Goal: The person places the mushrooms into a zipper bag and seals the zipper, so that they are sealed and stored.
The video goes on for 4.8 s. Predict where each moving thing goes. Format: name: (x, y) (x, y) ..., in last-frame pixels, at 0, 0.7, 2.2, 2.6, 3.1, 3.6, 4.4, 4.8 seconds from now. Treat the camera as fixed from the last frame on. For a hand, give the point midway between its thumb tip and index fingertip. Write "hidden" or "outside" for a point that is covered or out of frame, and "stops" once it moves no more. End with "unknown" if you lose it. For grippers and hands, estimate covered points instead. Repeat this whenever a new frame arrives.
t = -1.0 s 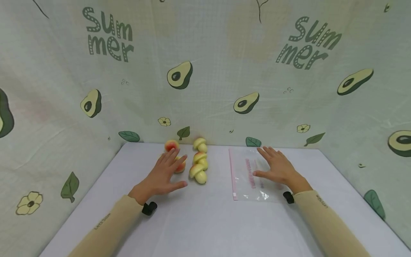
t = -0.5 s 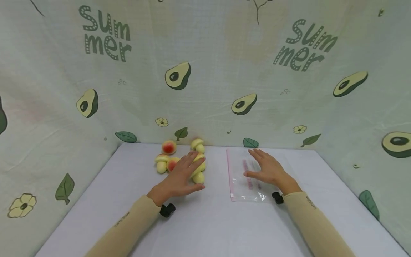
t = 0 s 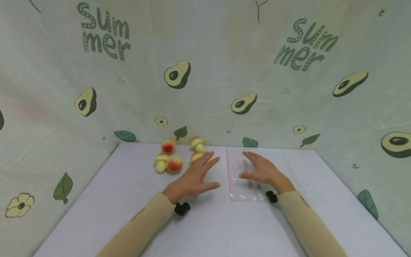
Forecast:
left hand: (220, 174) (230, 174) (231, 176) stops
right hand: (244, 166) (238, 170) (238, 174) (238, 176) (239, 177) (242, 176) stops

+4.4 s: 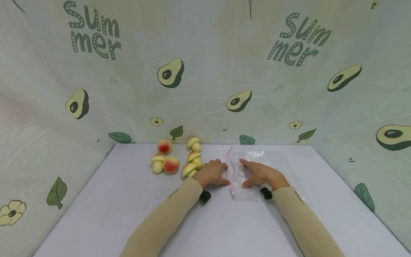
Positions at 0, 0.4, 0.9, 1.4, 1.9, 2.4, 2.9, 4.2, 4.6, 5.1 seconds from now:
right hand: (242, 175) (240, 173) (240, 176) (238, 170) (239, 165) (236, 167) (240, 167) (240, 164) stops

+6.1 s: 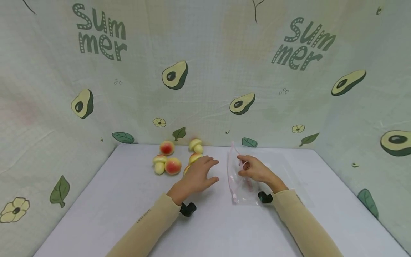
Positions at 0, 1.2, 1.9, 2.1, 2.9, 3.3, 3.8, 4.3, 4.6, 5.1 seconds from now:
yellow mushroom with red-topped cap: (187, 171) (196, 175) (198, 177) (199, 179) (202, 179) (205, 176) (214, 172) (223, 169) (225, 166) (227, 163)
left hand: (219, 172) (202, 175) (200, 179) (201, 180) (204, 179) (207, 177) (216, 172) (225, 170) (228, 166) (230, 164)

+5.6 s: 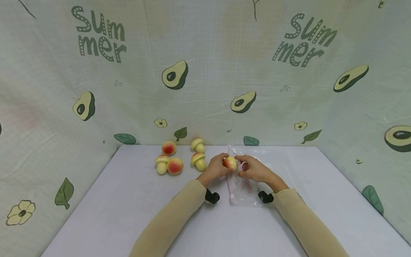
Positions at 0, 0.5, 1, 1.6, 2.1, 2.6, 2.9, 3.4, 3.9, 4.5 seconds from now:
left hand: (233, 164) (231, 163) (231, 162) (233, 162) (234, 163) (234, 163) (233, 165) (227, 165) (214, 158) (207, 156)

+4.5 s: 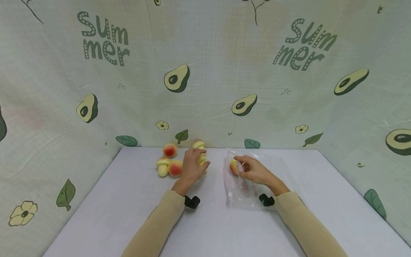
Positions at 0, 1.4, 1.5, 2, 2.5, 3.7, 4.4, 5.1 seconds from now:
yellow mushroom with red-topped cap: (202, 163) (202, 164) (203, 164) (206, 166) (207, 167) (212, 169) (213, 168) (219, 166)
left hand: (208, 158) (206, 165) (206, 165) (206, 167) (207, 167) (211, 170) (212, 169) (218, 167)

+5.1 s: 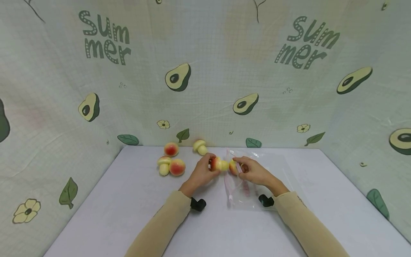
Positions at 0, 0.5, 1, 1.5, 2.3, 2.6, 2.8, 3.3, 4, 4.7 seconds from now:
yellow mushroom with red-topped cap: (220, 165) (223, 164) (227, 165) (229, 167) (232, 166) stops
left hand: (219, 166) (222, 166) (228, 166) (230, 168) (235, 168) (235, 168) (235, 168) (235, 168) (234, 169) (224, 170)

